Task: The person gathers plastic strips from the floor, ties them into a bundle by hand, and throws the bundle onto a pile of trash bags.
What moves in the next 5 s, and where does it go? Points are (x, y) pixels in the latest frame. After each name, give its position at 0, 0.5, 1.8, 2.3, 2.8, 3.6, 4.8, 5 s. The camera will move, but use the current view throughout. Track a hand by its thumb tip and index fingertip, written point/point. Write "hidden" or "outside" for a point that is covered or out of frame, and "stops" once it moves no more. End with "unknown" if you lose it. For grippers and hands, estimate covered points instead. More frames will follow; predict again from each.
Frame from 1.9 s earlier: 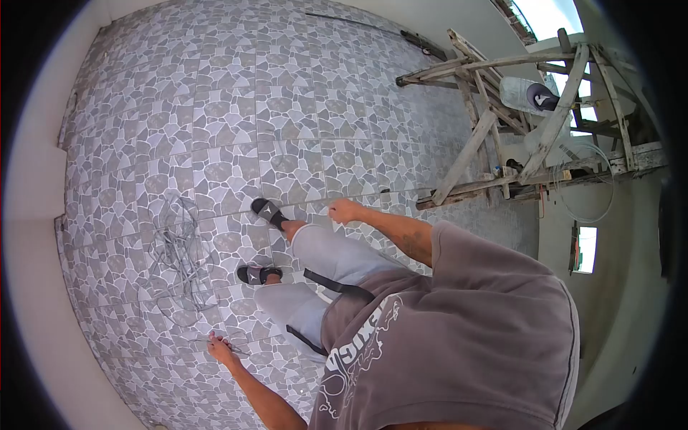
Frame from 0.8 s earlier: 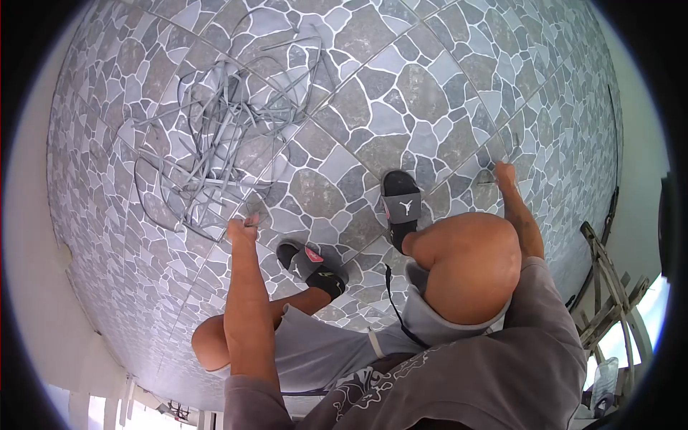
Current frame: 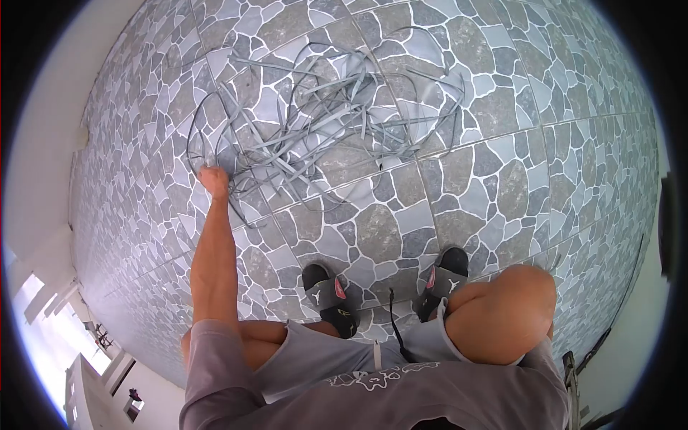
bundle of gray plastic strips: (328, 116) (349, 110) (438, 120) (409, 139) (446, 98) (428, 100) hidden hidden
left hand: (216, 165)/(213, 168) (289, 130)/(262, 131) (328, 117)/(336, 112) (237, 187)/(228, 192) (306, 152)/(303, 153) (403, 182)/(398, 182) unknown
right hand: (543, 261)/(544, 267) (494, 118)/(496, 116) (435, 119)/(446, 113) (416, 155)/(427, 145) (441, 110)/(452, 112) (418, 111)/(430, 110) unknown

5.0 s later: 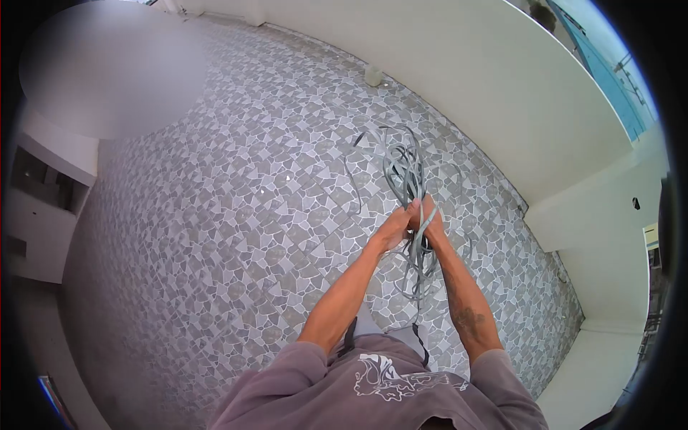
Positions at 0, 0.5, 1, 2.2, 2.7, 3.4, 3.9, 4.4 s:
bundle of gray plastic strips: (413, 199) (241, 191) (146, 208) (70, 206) (68, 189) (76, 153) (82, 135) (81, 119)
left hand: (413, 200)/(425, 211) (207, 197)/(241, 189) (141, 199)/(153, 195) (62, 206)/(65, 208) (64, 189)/(67, 190) (79, 156)/(80, 157) (83, 139)/(83, 140) (81, 122)/(82, 125)
right hand: (410, 204)/(422, 205) (247, 193)/(256, 177) (153, 207)/(153, 202) (68, 198)/(76, 198) (68, 170)/(69, 179) (73, 158)/(78, 157) (79, 138)/(81, 139) (81, 122)/(82, 123)

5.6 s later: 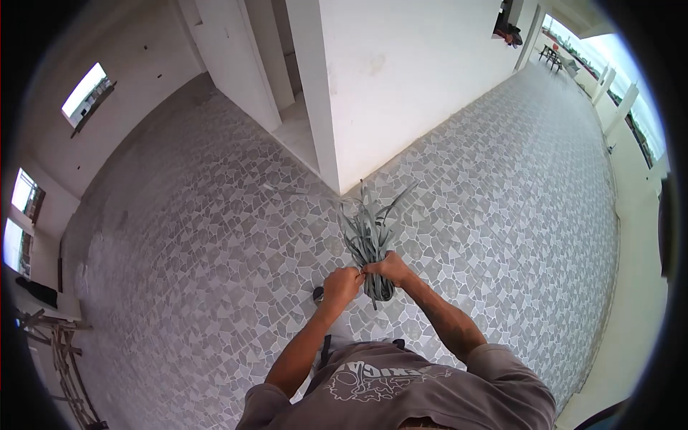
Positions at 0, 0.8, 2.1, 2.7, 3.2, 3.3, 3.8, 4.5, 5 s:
bundle of gray plastic strips: (373, 254) (241, 130) (320, 29) (358, 13) (387, 10) (391, 8) (406, 7) (435, 7) (438, 3)
left hand: (364, 275)/(356, 280) (235, 134)/(239, 119) (312, 26)/(316, 26) (353, 12)/(355, 13) (386, 9)/(387, 11) (391, 9)/(392, 9) (409, 6)/(407, 7) (435, 6)/(435, 6) (439, 4)/(437, 3)
right hand: (365, 271)/(369, 268) (251, 137)/(251, 134) (319, 31)/(323, 33) (356, 13)/(360, 17) (385, 10)/(386, 12) (389, 7)/(390, 9) (405, 8)/(406, 9) (434, 7)/(435, 8) (436, 3)/(438, 4)

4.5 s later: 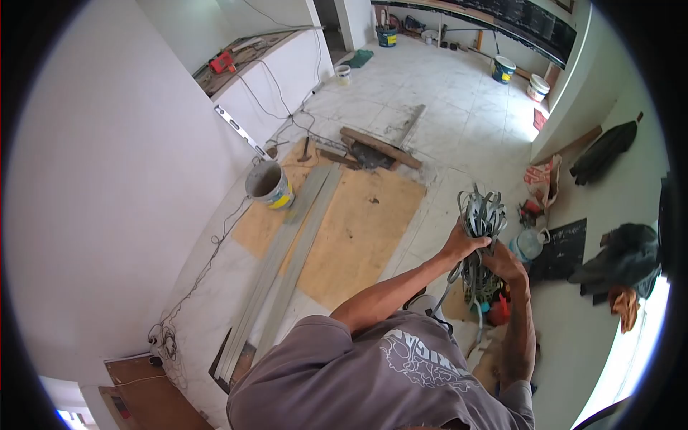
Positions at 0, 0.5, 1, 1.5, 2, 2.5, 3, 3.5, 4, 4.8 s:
bundle of gray plastic strips: (482, 234) (470, 108) (480, 57) (490, 39) (501, 33) (512, 35) (520, 38) (523, 34) (538, 42) (545, 48)
left hand: (488, 239)/(481, 215) (475, 113)/(463, 101) (483, 58)/(478, 55) (491, 37)/(486, 35) (503, 32)/(496, 28) (508, 29)/(507, 15) (518, 27)/(521, 26) (519, 33)/(525, 29) (537, 42)/(538, 40) (543, 48)/(544, 48)
right hand: (482, 255)/(481, 238) (470, 124)/(471, 112) (478, 66)/(483, 59) (493, 46)/(494, 46) (500, 35)/(500, 37) (514, 39)/(516, 41) (515, 36)/(515, 37) (525, 36)/(524, 36) (539, 43)/(540, 44) (545, 48)/(547, 49)

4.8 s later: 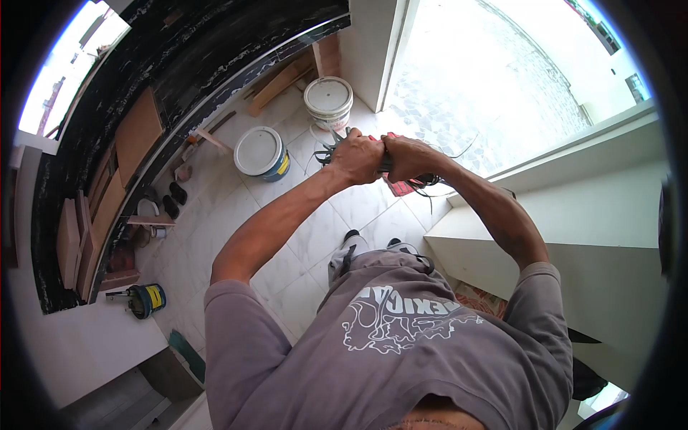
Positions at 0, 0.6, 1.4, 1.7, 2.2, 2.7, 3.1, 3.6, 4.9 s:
bundle of gray plastic strips: (385, 161) (403, 132) (369, 89) (372, 92) (425, 138) (390, 80) (391, 74) (383, 72) (415, 92)
left hand: (375, 166)/(375, 155) (392, 134)/(389, 130) (357, 106)/(351, 97) (353, 107)/(345, 100) (414, 134)/(413, 130) (387, 94)/(379, 81) (382, 86)/(378, 75) (383, 85)/(376, 75) (382, 90)/(382, 82)
right hand: (395, 176)/(389, 151) (403, 115)/(405, 111) (447, 145)/(447, 136) (437, 154)/(440, 152) (464, 64)/(464, 74) (425, 134)/(434, 159) (416, 135)/(420, 139) (429, 153)/(435, 160) (463, 94)/(447, 85)

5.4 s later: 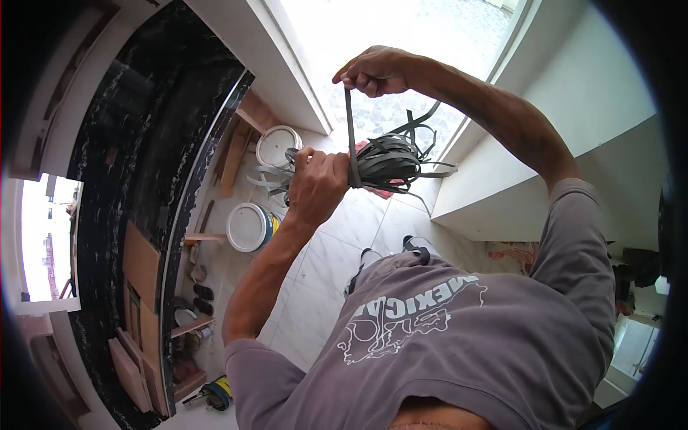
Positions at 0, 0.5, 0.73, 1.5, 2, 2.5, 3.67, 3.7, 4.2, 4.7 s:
bundle of gray plastic strips: (357, 169) (320, 133) (286, 129) (309, 136) (313, 127) (350, 148) (329, 142) (330, 142) (340, 138) (341, 127)
left hand: (343, 168)/(342, 166) (343, 154)/(327, 141) (315, 134)/(304, 138) (316, 152)/(300, 142) (312, 139)/(297, 128) (353, 165)/(335, 140) (333, 134)/(337, 149) (333, 133)/(338, 148) (352, 136)/(353, 149) (354, 130)/(356, 135)
right hand: (346, 79)/(336, 82) (370, 149)/(371, 162) (355, 159)/(357, 175) (332, 168)/(347, 168) (324, 172)/(342, 171) (334, 122)/(350, 116) (370, 129)/(363, 132) (369, 130)/(361, 131) (362, 125)/(356, 121) (361, 117)/(351, 107)

